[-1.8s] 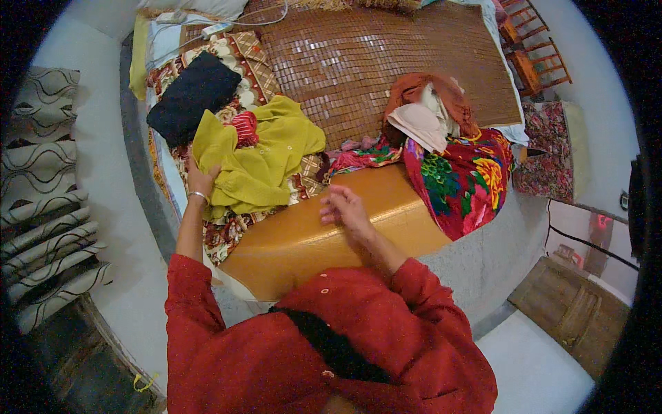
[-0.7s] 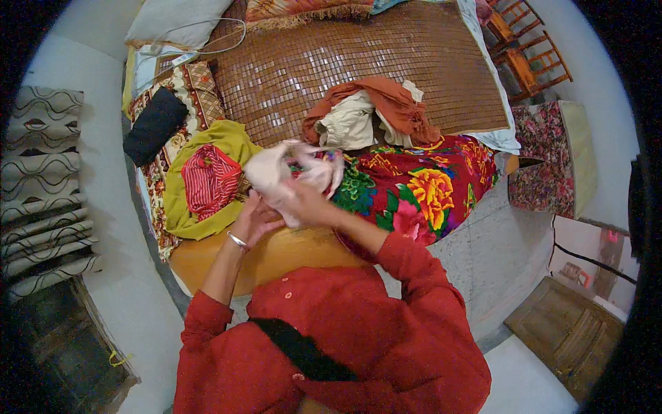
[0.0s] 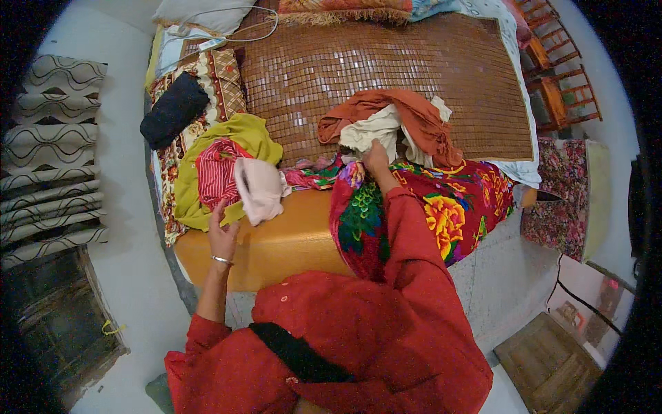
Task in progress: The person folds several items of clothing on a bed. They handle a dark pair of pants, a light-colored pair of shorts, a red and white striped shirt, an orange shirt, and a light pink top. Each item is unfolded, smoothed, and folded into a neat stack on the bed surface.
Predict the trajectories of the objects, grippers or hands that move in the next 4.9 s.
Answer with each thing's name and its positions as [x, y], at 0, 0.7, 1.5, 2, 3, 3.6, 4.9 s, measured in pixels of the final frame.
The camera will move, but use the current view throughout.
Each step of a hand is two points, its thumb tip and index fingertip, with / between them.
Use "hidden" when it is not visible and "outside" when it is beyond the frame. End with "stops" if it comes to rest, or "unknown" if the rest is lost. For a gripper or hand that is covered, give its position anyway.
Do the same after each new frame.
cream pants: [372, 131] [279, 234] [234, 282] [260, 245] [238, 258] [217, 255] [90, 257]
left hand: [235, 222]/[223, 201] [244, 255]/[238, 218] [185, 253]/[164, 232] [199, 242]/[209, 231] [213, 222]/[203, 205] [222, 252]/[228, 227] unknown
right hand: [361, 149]/[372, 138] [262, 282]/[249, 263] [317, 284]/[300, 276] [288, 309]/[266, 287] [278, 299]/[264, 286] [241, 255]/[227, 245] [278, 224]/[268, 214]

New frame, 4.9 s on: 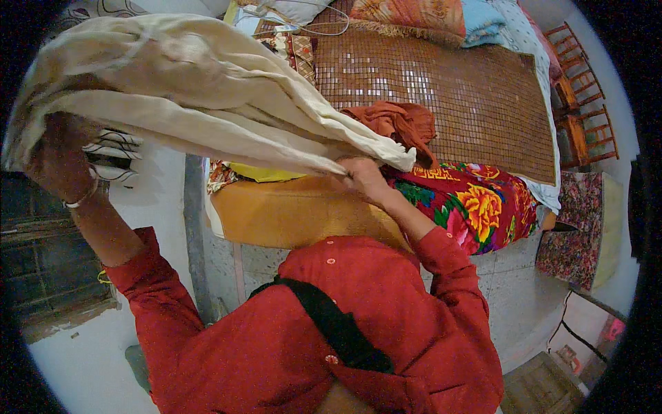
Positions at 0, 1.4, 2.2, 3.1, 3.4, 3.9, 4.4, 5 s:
cream pants: [197, 88] [139, 190] [239, 147] [349, 219] [353, 218] [363, 219] [359, 219] [332, 220]
left hand: [52, 117]/[38, 104] [15, 210]/[10, 203] [83, 173]/[86, 165] [219, 193]/[222, 192] [221, 194]/[223, 191] [214, 188]/[206, 180] [209, 193]/[203, 186] [217, 200]/[219, 183]
right hand: [346, 178]/[339, 166] [322, 176]/[308, 166] [466, 134]/[464, 127] [489, 224]/[492, 217] [498, 228]/[504, 221] [494, 226]/[493, 219] [488, 214]/[489, 213] [489, 215]/[491, 215]

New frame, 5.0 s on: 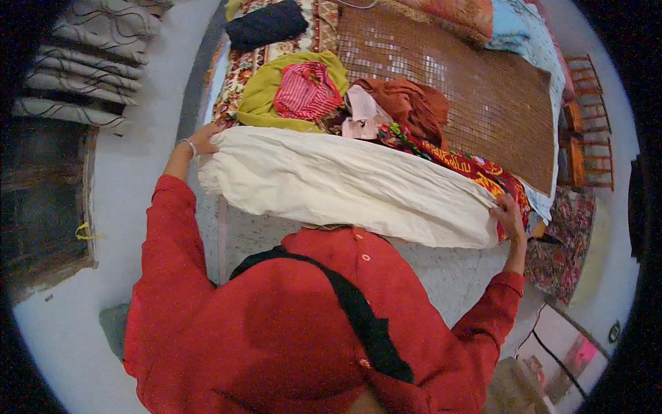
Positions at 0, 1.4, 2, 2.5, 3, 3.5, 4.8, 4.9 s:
cream pants: [341, 184] [367, 161] [371, 180] [371, 183] [372, 182] [351, 173] [327, 177] [326, 175]
left hand: [216, 150]/[220, 132] [210, 176]/[208, 170] [294, 182]/[302, 162] [318, 195]/[330, 168] [379, 237]/[402, 235] [306, 132]/[345, 144] [262, 171]/[263, 144] [256, 169]/[254, 136]
right hand: [494, 207]/[496, 207] [516, 226]/[518, 220] [518, 224]/[521, 220] [498, 241]/[496, 238] [524, 232]/[526, 228] [327, 236]/[321, 209] [357, 228]/[356, 217] [355, 224]/[351, 217]

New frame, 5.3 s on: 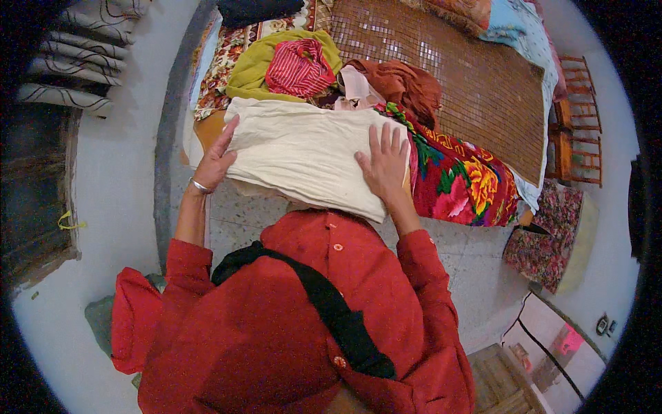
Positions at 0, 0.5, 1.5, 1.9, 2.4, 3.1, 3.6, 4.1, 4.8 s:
cream pants: [316, 153] [317, 155] [384, 170] [390, 172] [421, 178] [430, 174] [419, 170] [402, 168] [417, 172]
left hand: [235, 156]/[236, 118] [247, 143]/[227, 109] [328, 163]/[318, 133] [330, 163]/[320, 130] [397, 176]/[409, 152] [387, 200]/[409, 172] [376, 174]/[366, 138] [326, 137]/[353, 127] [389, 177]/[402, 151]
right hand: [360, 154]/[374, 128] [393, 184]/[413, 172] [377, 160]/[399, 134] [347, 158]/[365, 133] [398, 167]/[380, 153] [419, 191]/[442, 177] [403, 172]/[422, 166] [386, 151]/[369, 135] [408, 182]/[406, 171]

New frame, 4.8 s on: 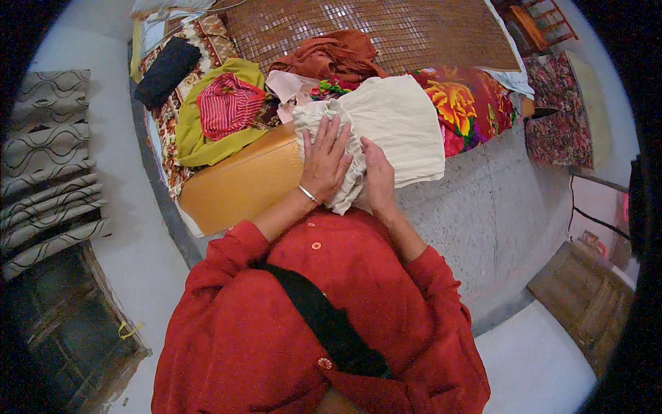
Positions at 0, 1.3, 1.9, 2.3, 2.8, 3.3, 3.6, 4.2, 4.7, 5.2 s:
cream pants: [372, 135] [405, 128] [405, 127] [406, 126] [403, 135] [372, 149] [319, 175] [250, 180] [147, 88] [118, 71]
left hand: [348, 155]/[344, 124] [407, 167]/[421, 138] [426, 152]/[439, 140] [428, 153]/[438, 139] [385, 153]/[442, 123] [328, 145]/[340, 113] [294, 176]/[312, 138] [226, 201]/[251, 159] [155, 118]/[160, 92] [141, 75]/[139, 72]
right hand: [367, 150]/[364, 139] [414, 136]/[393, 125] [446, 155]/[430, 145] [427, 157]/[442, 155] [409, 168]/[423, 153] [402, 139]/[411, 122] [369, 105]/[370, 100] [318, 127]/[322, 107] [319, 141]/[326, 125] [319, 149]/[319, 136]

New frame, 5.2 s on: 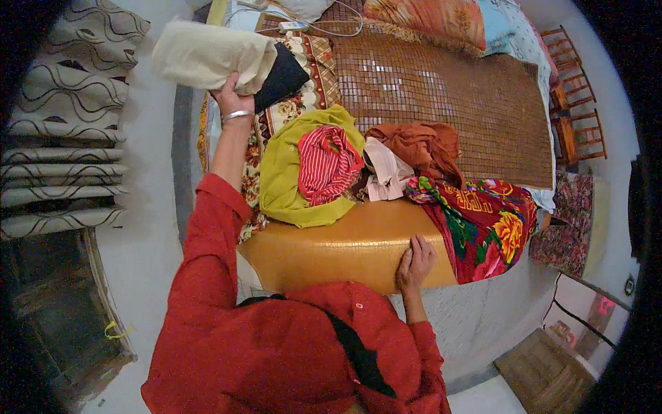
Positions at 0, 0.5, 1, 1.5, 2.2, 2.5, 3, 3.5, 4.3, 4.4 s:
cream pants: [215, 58] [249, 80] stops
red and white striped garment: [328, 164] [328, 164] [328, 164] [330, 166] [352, 201] [359, 211] [412, 250] [465, 272] [425, 274] [430, 274]
left hand: [234, 75]/[229, 68] [270, 78]/[270, 76] [304, 106]/[304, 111] [315, 142]/[310, 138] [351, 196]/[345, 189] [318, 192]/[314, 184] [422, 264]/[428, 258] [427, 324]/[438, 311] [441, 245]/[451, 228] [445, 260]/[456, 226]
right hand: [410, 250]/[415, 238] [414, 254]/[416, 241] [413, 254]/[416, 241] [412, 251]/[416, 239] [368, 190]/[371, 176] [385, 208]/[389, 199] [406, 247]/[408, 232] [459, 256]/[463, 219] [472, 267]/[456, 266] [477, 269]/[464, 266]

